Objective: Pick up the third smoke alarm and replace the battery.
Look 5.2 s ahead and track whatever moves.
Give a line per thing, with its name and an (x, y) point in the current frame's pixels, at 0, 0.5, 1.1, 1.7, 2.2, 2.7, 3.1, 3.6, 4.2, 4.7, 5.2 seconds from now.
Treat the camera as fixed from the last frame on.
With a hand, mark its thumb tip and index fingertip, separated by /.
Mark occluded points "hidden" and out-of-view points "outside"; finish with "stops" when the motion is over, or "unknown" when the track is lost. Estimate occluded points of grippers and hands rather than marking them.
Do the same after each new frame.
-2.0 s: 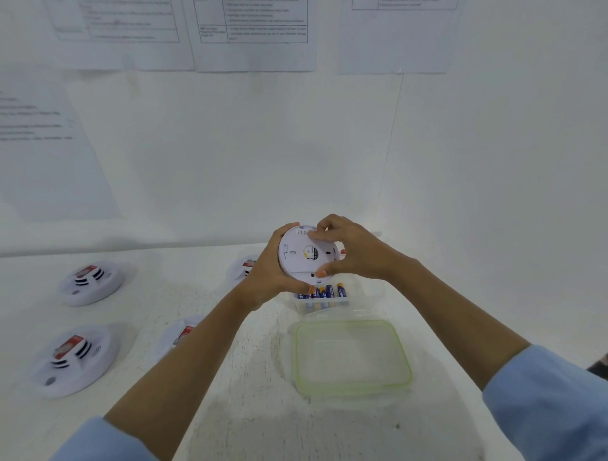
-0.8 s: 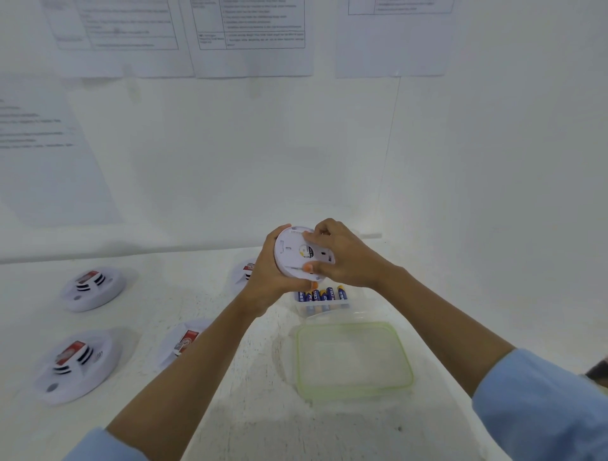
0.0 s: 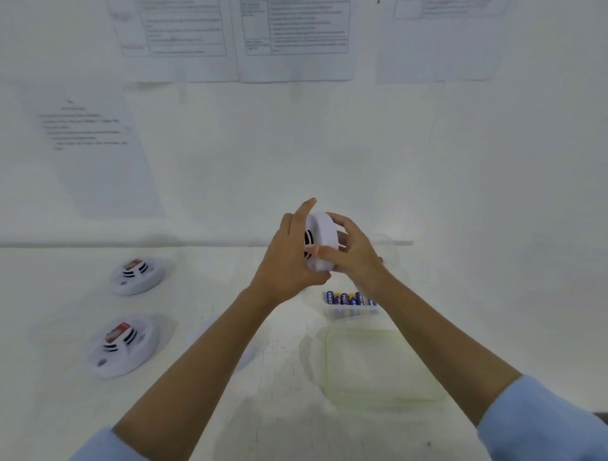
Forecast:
white round smoke alarm: (320, 241) (230, 255) (207, 265) (211, 267) (210, 268) stops
left hand: (331, 275)/(313, 201) (226, 279)/(221, 239) (196, 284)/(203, 249) (199, 289)/(207, 252) (198, 289)/(206, 252) (199, 287)/(208, 253) (198, 281)/(209, 256) stops
right hand: (311, 248)/(318, 217) (237, 254)/(246, 237) (198, 284)/(219, 260) (207, 281)/(225, 268) (199, 287)/(226, 256) (211, 280)/(219, 257) stops

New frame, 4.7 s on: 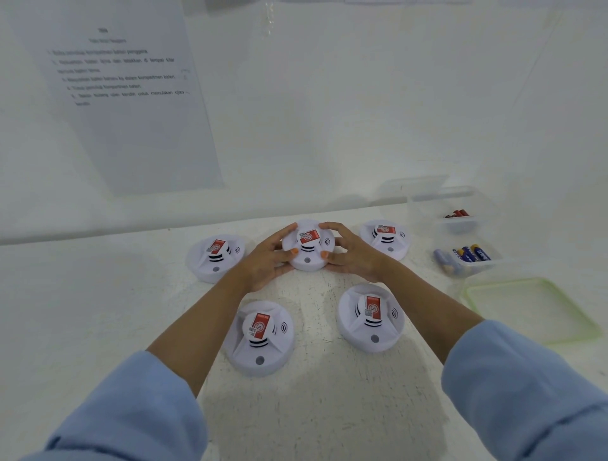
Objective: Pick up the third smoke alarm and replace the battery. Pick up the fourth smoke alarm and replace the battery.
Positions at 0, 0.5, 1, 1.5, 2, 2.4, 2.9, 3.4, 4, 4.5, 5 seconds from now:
white round smoke alarm: (259, 336) (259, 336) (259, 336) (259, 336) (259, 336) (259, 336) (259, 336) (262, 330) (321, 276) (450, 239) (480, 229)
left hand: (299, 252)/(299, 227) (300, 251)/(298, 227) (299, 251)/(298, 226) (299, 251)/(298, 226) (301, 242)/(297, 223) (297, 236)/(291, 218) (258, 299)/(255, 277) (259, 381)/(246, 304) (320, 318)/(309, 251) (452, 277)/(440, 227) (492, 266)/(463, 192)
right hand: (319, 256)/(317, 229) (319, 256)/(318, 229) (319, 256)/(318, 229) (319, 254)/(318, 229) (323, 249)/(320, 225) (320, 242)/(322, 217) (274, 294)/(281, 248) (266, 375)/(280, 299) (330, 320)/(328, 251) (465, 277)/(449, 218) (495, 239)/(477, 199)

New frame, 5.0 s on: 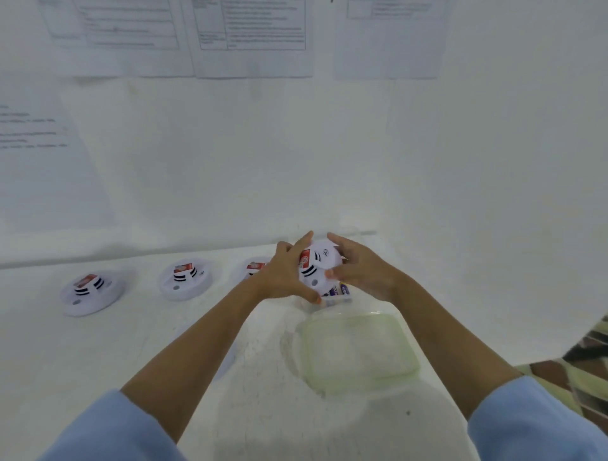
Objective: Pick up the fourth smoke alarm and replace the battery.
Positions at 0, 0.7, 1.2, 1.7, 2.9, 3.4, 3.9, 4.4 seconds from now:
white round smoke alarm: (319, 265) (325, 234) (323, 247) (324, 247) (320, 252) (318, 253) (316, 253) (299, 263)
white mounting plate: hidden (327, 232) (324, 245) (326, 245) (322, 251) (320, 250) (320, 249) (335, 269)
left hand: (323, 301)/(310, 231) (332, 274)/(305, 209) (331, 285)/(312, 224) (336, 280)/(312, 223) (335, 280)/(314, 231) (332, 280)/(310, 230) (327, 279)/(307, 231) (315, 297)/(285, 242)
right hand: (323, 275)/(323, 238) (340, 241)/(339, 225) (338, 249)/(334, 229) (338, 246)/(331, 226) (327, 273)/(311, 234) (327, 271)/(310, 233) (324, 273)/(316, 234) (341, 299)/(325, 256)

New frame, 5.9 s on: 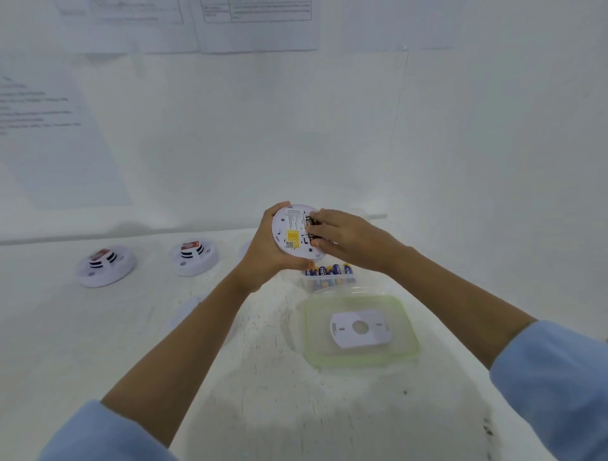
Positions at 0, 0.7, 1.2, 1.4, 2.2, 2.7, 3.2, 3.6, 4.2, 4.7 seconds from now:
white round smoke alarm: (299, 233) (303, 240) (301, 231) (302, 233) (306, 235) (306, 231) (310, 237) (308, 235) (303, 224) (298, 216)
black AA battery: hidden (325, 242) (335, 221) (361, 254) (350, 269) stops
black AA battery: (310, 226) (314, 240) (317, 231) (318, 232) (320, 233) (320, 229) (324, 236) (324, 232) (359, 272) (358, 269)
left hand: (310, 274)/(292, 211) (316, 279)/(295, 218) (312, 269)/(293, 210) (313, 270)/(294, 210) (314, 271)/(297, 212) (317, 266)/(298, 209) (316, 275)/(301, 216) (317, 271)/(300, 214) (316, 260)/(293, 203) (310, 247)/(286, 197)
right hand: (317, 239)/(317, 233) (315, 256)/(309, 234) (334, 241)/(335, 214) (365, 271)/(358, 255) (354, 272)/(346, 263) (313, 225)/(320, 215) (316, 232)/(326, 224) (317, 229)/(326, 219) (359, 262)/(359, 258) (342, 226)/(340, 218)

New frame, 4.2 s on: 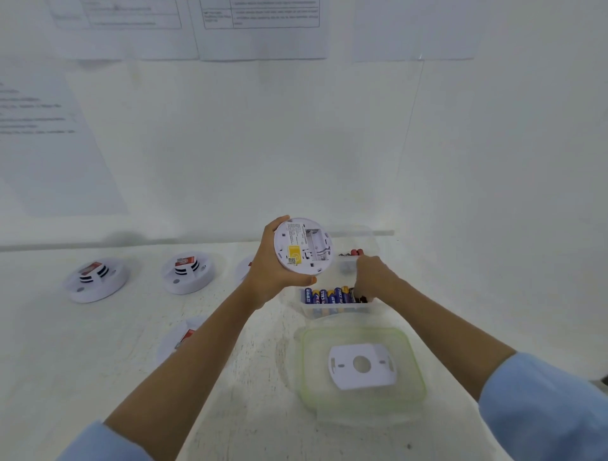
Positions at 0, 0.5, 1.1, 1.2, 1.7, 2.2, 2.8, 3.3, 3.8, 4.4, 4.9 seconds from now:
white round smoke alarm: (303, 246) (298, 237) (301, 235) (301, 236) (303, 235) (305, 236) (309, 235) (302, 236) (307, 236) (307, 230) (308, 226)
black and red AA battery: hidden (343, 255) (339, 249) (337, 232) (321, 234) (324, 226) (322, 226) (315, 232) (318, 232) (315, 228) (316, 223)
left hand: (316, 286)/(293, 223) (310, 272)/(287, 215) (313, 270)/(291, 216) (311, 272)/(290, 216) (311, 273)/(295, 215) (318, 277)/(295, 215) (321, 277)/(300, 212) (310, 276)/(294, 215) (313, 279)/(299, 216) (316, 271)/(298, 210) (315, 262)/(298, 206)
right hand: (363, 286)/(363, 283) (346, 245)/(344, 236) (336, 254)/(333, 243) (332, 240)/(336, 224) (322, 240)/(320, 230) (320, 225)/(327, 217) (316, 220)/(318, 204) (319, 245)/(313, 234) (319, 251)/(314, 231) (343, 235)/(343, 238) (346, 250)/(341, 250)

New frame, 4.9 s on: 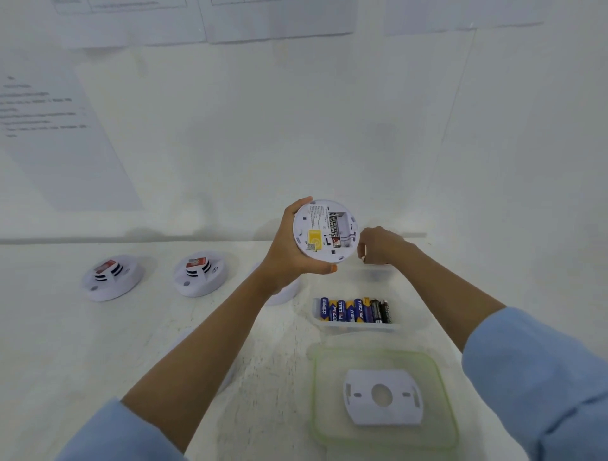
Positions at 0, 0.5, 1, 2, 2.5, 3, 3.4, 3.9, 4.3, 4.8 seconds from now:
white round smoke alarm: (326, 231) (326, 234) (319, 238) (313, 294) (288, 330) (306, 313) (336, 292) (338, 283) (339, 281) (319, 269)
white mounting plate: (382, 396) (382, 396) (382, 396) (382, 396) (378, 396) (379, 319) (339, 295) (342, 282) (343, 281) (325, 269)
black and red AA battery: (334, 229) (334, 232) (330, 237) (325, 292) (301, 330) (320, 311) hidden hidden hidden hidden
black and red AA battery: (366, 255) (352, 216) (341, 241) (337, 301) (309, 345) (329, 324) hidden hidden hidden hidden
left hand: (332, 273)/(315, 208) (335, 280)/(315, 209) (331, 289)/(308, 214) (329, 352)/(301, 259) (300, 397)/(276, 291) (316, 376)/(296, 274) (349, 349)/(326, 259) (351, 337)/(329, 246) (355, 331)/(327, 248) (347, 316)/(311, 233)
right hand: (369, 255)/(365, 254) (346, 212)/(354, 201) (339, 229)/(334, 214) (383, 378)/(360, 344) (385, 429)/(361, 357) (383, 346)/(371, 282) (339, 322)/(319, 260) (343, 306)/(319, 250) (342, 300)/(322, 252) (321, 282)/(309, 241)

